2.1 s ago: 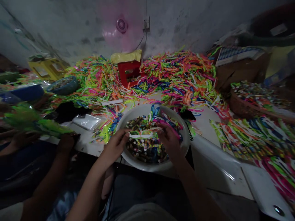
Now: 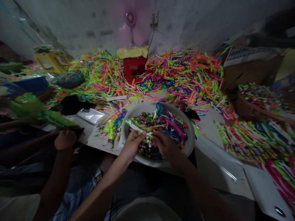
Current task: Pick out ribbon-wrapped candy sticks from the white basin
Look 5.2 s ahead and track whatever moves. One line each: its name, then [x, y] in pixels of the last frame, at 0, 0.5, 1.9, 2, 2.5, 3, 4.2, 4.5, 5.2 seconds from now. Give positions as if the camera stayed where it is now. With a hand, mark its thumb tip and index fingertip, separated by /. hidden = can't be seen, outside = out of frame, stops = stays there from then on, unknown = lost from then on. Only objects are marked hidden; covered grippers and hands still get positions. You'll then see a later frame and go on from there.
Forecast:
green and white ribbon candy stick: [139, 130] [122, 122] hidden hidden hidden hidden hidden hidden hidden
orange and white ribbon candy stick: [154, 128] [154, 128] [143, 120] [138, 121] [141, 124] stops
left hand: [146, 131]/[145, 128] [125, 121]/[126, 116] [88, 140]/[85, 144] [87, 136]/[82, 143] [141, 126]/[140, 123] [147, 124]/[145, 122] [146, 124]/[146, 122] stops
right hand: [153, 139]/[154, 143] [150, 140]/[148, 139] [156, 133]/[157, 128] [155, 134]/[155, 133] [155, 134]/[152, 131] [155, 134]/[152, 130] [156, 134]/[155, 137] stops

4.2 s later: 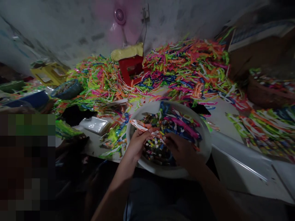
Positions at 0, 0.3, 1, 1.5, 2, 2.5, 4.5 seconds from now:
pink and white ribbon candy stick: [184, 126] [184, 126] [184, 126] [184, 126] [184, 126] [184, 126] [147, 132]
left hand: [153, 130]/[153, 127] [154, 131]/[153, 127] [155, 131]/[154, 126] [155, 131]/[153, 126] [154, 130]/[153, 126] [157, 134]/[158, 131] [119, 130]/[113, 134]

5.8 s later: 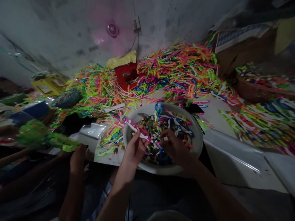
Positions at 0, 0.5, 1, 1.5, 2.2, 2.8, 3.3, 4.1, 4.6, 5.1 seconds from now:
pink and white ribbon candy stick: [139, 131] [136, 131] [138, 132] [137, 132] [141, 135] [116, 130] hidden hidden hidden hidden
blue and white ribbon candy stick: hidden hidden hidden hidden hidden [161, 147] [151, 133] [153, 139] [151, 142] [152, 145]
left hand: [142, 130]/[143, 127] [143, 132]/[142, 130] [144, 133]/[143, 129] [143, 132]/[142, 128] [149, 138]/[149, 141] [117, 130]/[113, 125] unknown
right hand: [159, 140]/[160, 138] [158, 139]/[159, 141] [157, 142]/[155, 138] [157, 143]/[155, 138] [160, 141]/[160, 143] [159, 143]/[159, 139] [157, 148]/[156, 147] [158, 142]/[159, 146] [155, 145]/[157, 148] [155, 149]/[155, 151]

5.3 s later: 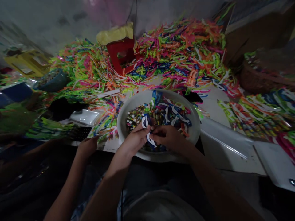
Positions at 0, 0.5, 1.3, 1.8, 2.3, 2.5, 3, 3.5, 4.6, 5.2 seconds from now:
blue and white ribbon candy stick: [148, 131] [147, 131] [144, 128] [146, 131] [131, 133] [143, 145] [154, 156] [149, 151] [152, 152] [152, 151]
left hand: [134, 124]/[135, 118] [149, 126]/[150, 118] [149, 125]/[147, 117] [150, 125]/[149, 119] [127, 128]/[125, 120] [139, 144]/[141, 136] [151, 158]/[149, 146] [149, 155]/[150, 145] [153, 158]/[155, 159] [153, 157]/[152, 162]
right hand: [151, 137]/[152, 140] [150, 136]/[151, 136] [148, 141]/[151, 143] [149, 141]/[152, 144] [152, 142]/[152, 135] [159, 136]/[159, 133] [156, 136]/[154, 131] [154, 143]/[156, 143] [157, 143]/[157, 144] [156, 142]/[158, 146]

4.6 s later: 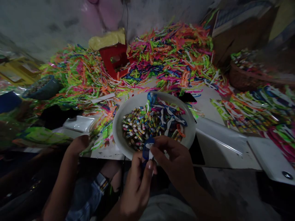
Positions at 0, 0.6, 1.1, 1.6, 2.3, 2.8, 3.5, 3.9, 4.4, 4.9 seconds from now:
blue and white ribbon candy stick: [148, 157] [148, 156] [147, 157] [149, 160] [147, 161] [147, 160] [147, 159] [148, 158] [142, 154] hidden
right hand: [153, 147]/[153, 148] [151, 146]/[154, 149] [153, 150]/[150, 145] [152, 151]/[152, 148] [147, 151]/[145, 149] [148, 151]/[146, 150] [152, 151]/[145, 147] [153, 150]/[147, 149] [154, 145]/[154, 143] [152, 136]/[153, 136]

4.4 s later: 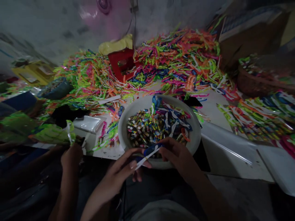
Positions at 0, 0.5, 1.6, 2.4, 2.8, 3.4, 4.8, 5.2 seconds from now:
blue and white ribbon candy stick: [146, 156] hidden [140, 131] [143, 133] [143, 134] [133, 133] [114, 124] hidden
lime and white ribbon candy stick: hidden hidden hidden hidden hidden hidden [145, 120] [155, 138]
right hand: [158, 148]/[158, 146] [156, 138]/[156, 139] [155, 144]/[159, 141] [154, 147]/[161, 146] [154, 146]/[156, 146] [153, 146]/[152, 137] [154, 127]/[158, 129] [163, 138]/[165, 138]

